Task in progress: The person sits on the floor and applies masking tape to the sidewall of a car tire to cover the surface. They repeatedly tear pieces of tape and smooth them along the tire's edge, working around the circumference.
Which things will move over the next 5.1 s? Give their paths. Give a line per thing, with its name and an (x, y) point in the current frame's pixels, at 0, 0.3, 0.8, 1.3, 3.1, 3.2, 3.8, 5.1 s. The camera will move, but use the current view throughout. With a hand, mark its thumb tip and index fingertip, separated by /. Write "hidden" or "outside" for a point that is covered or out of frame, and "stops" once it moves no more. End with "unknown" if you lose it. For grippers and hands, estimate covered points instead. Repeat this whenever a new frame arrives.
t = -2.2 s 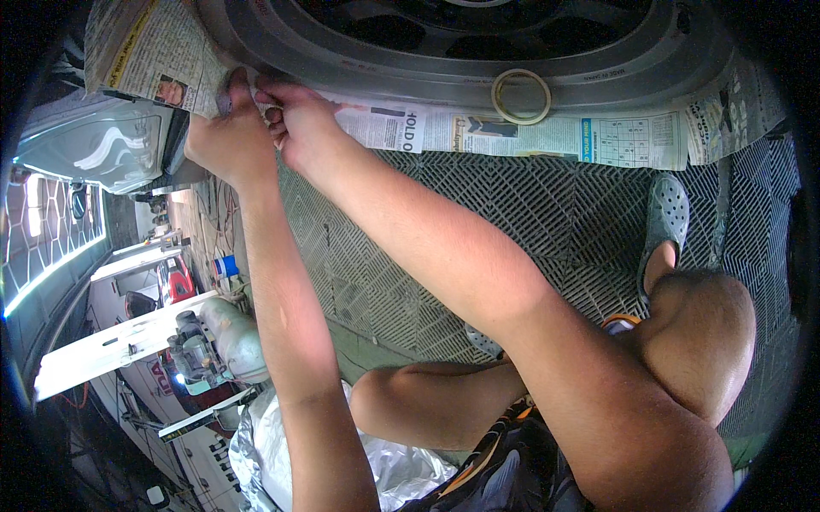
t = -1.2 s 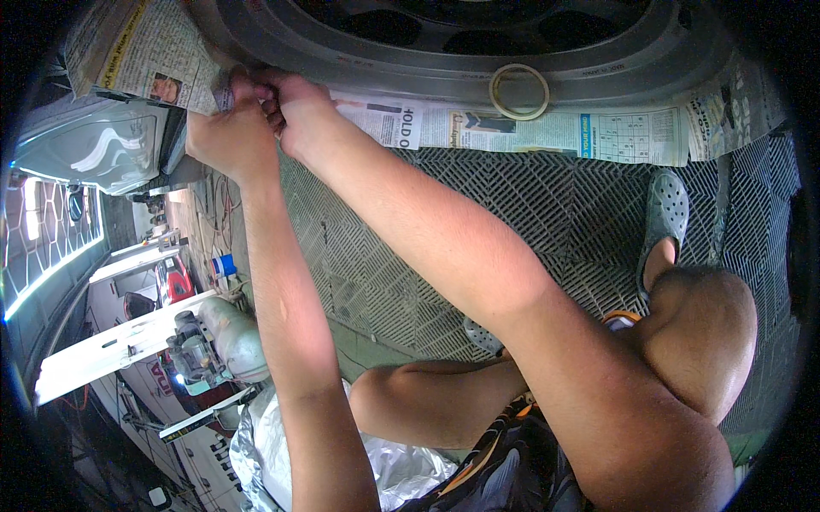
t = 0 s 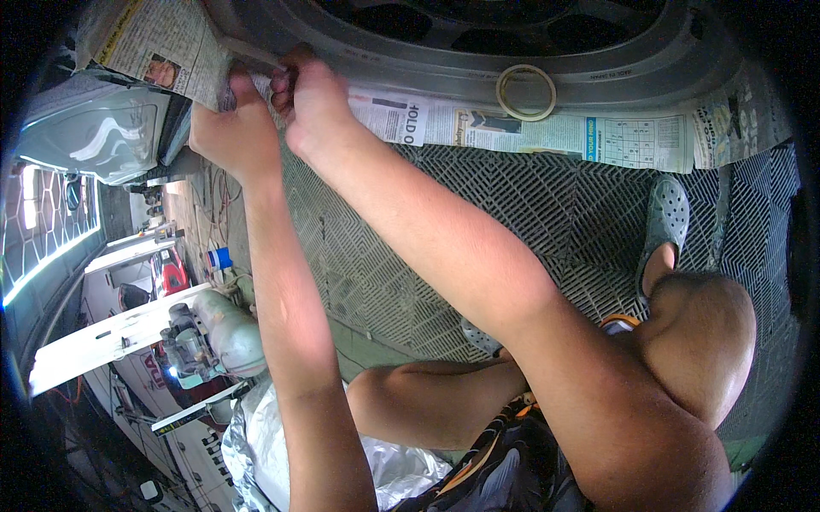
strip of masking tape: (256, 55) (265, 69) (271, 62) hidden (262, 37) stops
left hand: (241, 69)/(232, 65) (219, 108)/(208, 111) (270, 74)/(256, 77) (265, 65)/(260, 69) (282, 55)/(262, 61) (284, 54)/(266, 61) (288, 60)/(284, 66) (277, 54)/(264, 61)
right hand: (287, 55)/(287, 60) (291, 70)/(293, 77) (281, 81)/(281, 78) (313, 65)/(308, 67) unknown

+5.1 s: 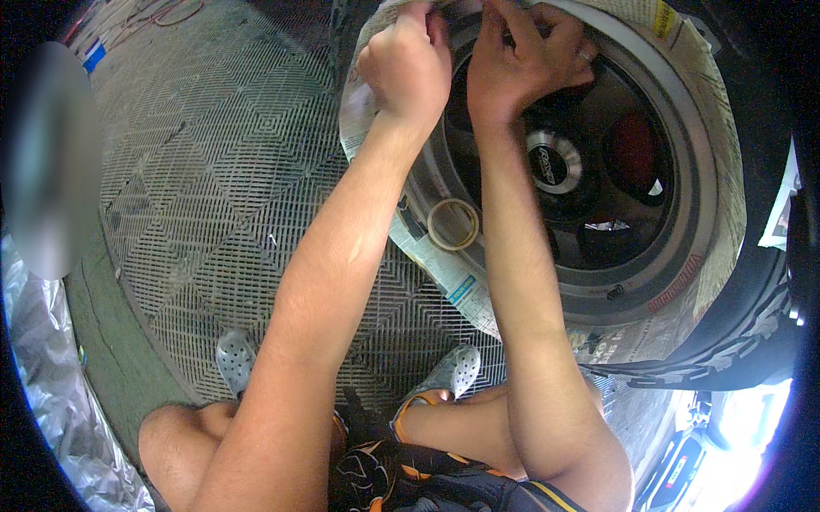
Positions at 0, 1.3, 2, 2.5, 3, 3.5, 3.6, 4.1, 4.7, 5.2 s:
strip of masking tape: (461, 8) hidden hidden hidden hidden hidden hidden (451, 18) (442, 8) (433, 9)
left hand: (442, 20)/(430, 6) (427, 9)/(420, 7) (416, 16)/(412, 26) (425, 7)/(414, 14) (423, 8)/(416, 16) (398, 18)/(395, 31) (396, 15)/(394, 25) (403, 17)/(386, 21) (406, 23)/(397, 16) (397, 27)/(390, 22)

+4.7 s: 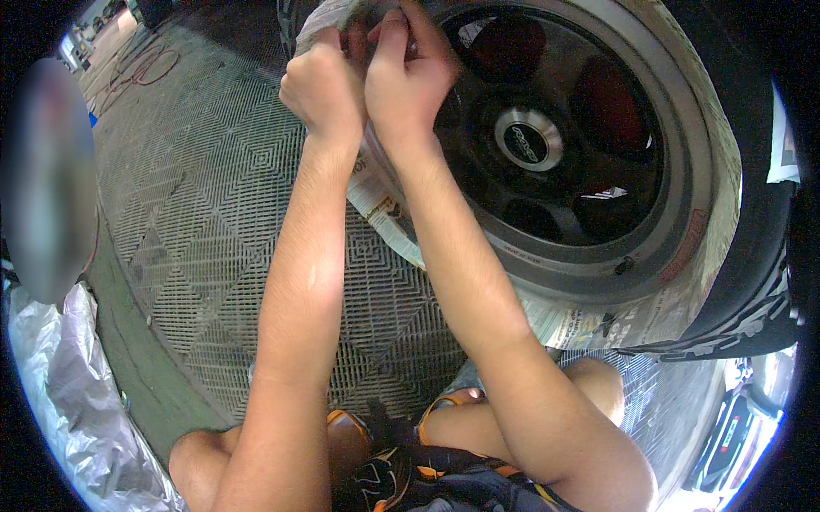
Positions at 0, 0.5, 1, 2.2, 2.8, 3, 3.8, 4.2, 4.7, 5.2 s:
roll of masking tape: (443, 223) (443, 223) (443, 223) (443, 223) (443, 223) (443, 223) (456, 223) (450, 203) (382, 270) (402, 301)
strip of masking tape: (373, 15) (366, 19) (378, 13) (414, 8) (408, 8) hidden hidden hidden hidden hidden
left hand: (345, 41)/(337, 35) (339, 46)/(333, 43) (336, 37)/(323, 38) (369, 10)/(357, 22) (385, 29)/(370, 42) (357, 71)/(355, 89) (459, 242)/(462, 225) (441, 209)/(432, 201) (358, 276)/(378, 266) (377, 319)/(404, 311)
right hand: (385, 18)/(377, 20) (376, 27)/(376, 6) (392, 11)/(399, 2) (413, 46)/(433, 34) (426, 22)/(421, 5) (398, 36)/(391, 20) (440, 375)/(439, 358) (469, 346)/(466, 319) (411, 287)/(427, 256) (421, 288)/(430, 282)

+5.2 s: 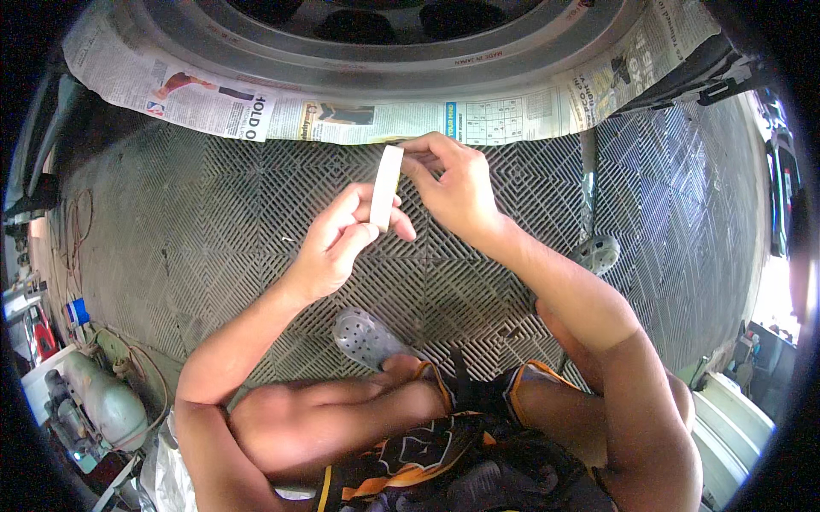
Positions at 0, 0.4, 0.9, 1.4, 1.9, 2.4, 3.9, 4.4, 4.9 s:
roll of masking tape: (386, 188) (391, 200) (379, 206) (381, 185) (366, 223) (370, 214) (372, 199) (354, 207) (358, 195)
strip of masking tape: hidden hidden hidden hidden hidden hidden hidden (394, 186) (407, 173)
left hand: (375, 225)/(395, 197) (373, 239)/(397, 214) (365, 227)/(388, 215) (377, 221)/(393, 194) (381, 244)/(388, 229) (380, 235)/(387, 220) (383, 225)/(397, 199) (366, 201)/(367, 217) (359, 192)/(352, 206)
right hand: (401, 162)/(406, 150) (394, 190)/(390, 200) (398, 194)/(398, 175) (411, 192)/(414, 172) (399, 234)/(397, 225) (398, 228)/(399, 219) (396, 202)/(394, 191) (417, 168)/(416, 173) (443, 151)/(448, 152)

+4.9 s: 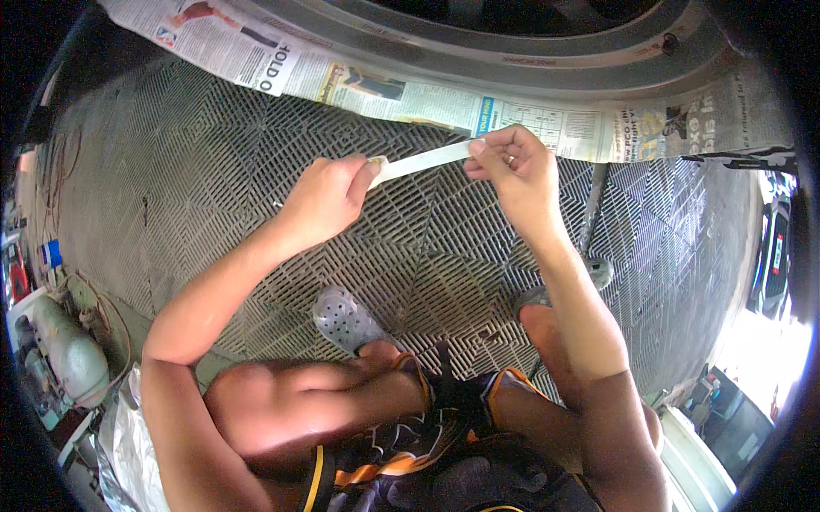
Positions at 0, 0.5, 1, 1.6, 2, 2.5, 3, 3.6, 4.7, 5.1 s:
roll of masking tape: (373, 172) (343, 162) (360, 252) (361, 289) stops
strip of masking tape: (428, 159) (396, 163) (490, 95) (422, 143) (438, 87) (451, 90) (446, 87) (448, 79) (437, 80) (449, 80)
left hand: (372, 169)/(361, 182) (338, 167)/(335, 168) (356, 283)/(354, 275) (415, 164)/(405, 125) (397, 84)/(404, 81) (406, 92)/(417, 81) (397, 93)/(411, 84) (399, 88)/(412, 80) (389, 90)/(393, 85) (401, 91)/(411, 81)
right hand: (472, 144)/(476, 146) (428, 164)/(441, 161) (541, 92)/(548, 76) (458, 126)/(457, 123) (482, 89)/(489, 89) (489, 89)/(504, 76) (482, 91)/(497, 82) (478, 91)/(500, 86) (463, 89)/(490, 78) (479, 89)/(492, 85)

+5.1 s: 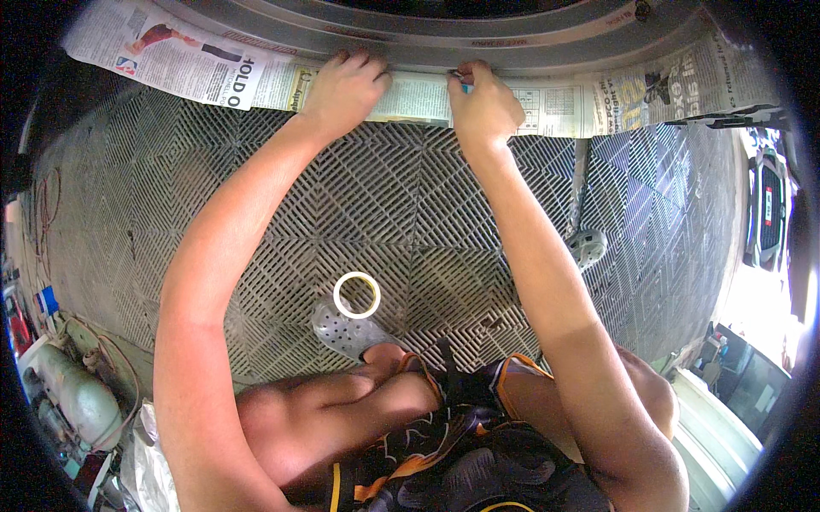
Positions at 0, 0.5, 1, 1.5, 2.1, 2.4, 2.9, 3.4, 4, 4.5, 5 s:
strip of masking tape: (419, 72) (421, 73) (415, 70) (414, 74) (412, 90) (420, 138) (420, 110) (411, 96) (418, 77) stops
left hand: (372, 89)/(381, 78) (376, 88)/(383, 79) (369, 87)/(376, 77) (361, 85)/(372, 71) (351, 104)/(366, 89) (416, 146)/(426, 96) (366, 103)/(395, 91) (348, 103)/(371, 93) (362, 92)/(382, 81) (360, 92)/(375, 78) (365, 88)/(383, 76)
right hand: (452, 78)/(463, 71) (455, 77)/(463, 77) (448, 78)/(458, 74) (446, 74)/(458, 67) (459, 102)/(459, 92) (461, 130)/(458, 119) (476, 118)/(458, 107) (471, 103)/(450, 93) (458, 99)/(451, 92) stops

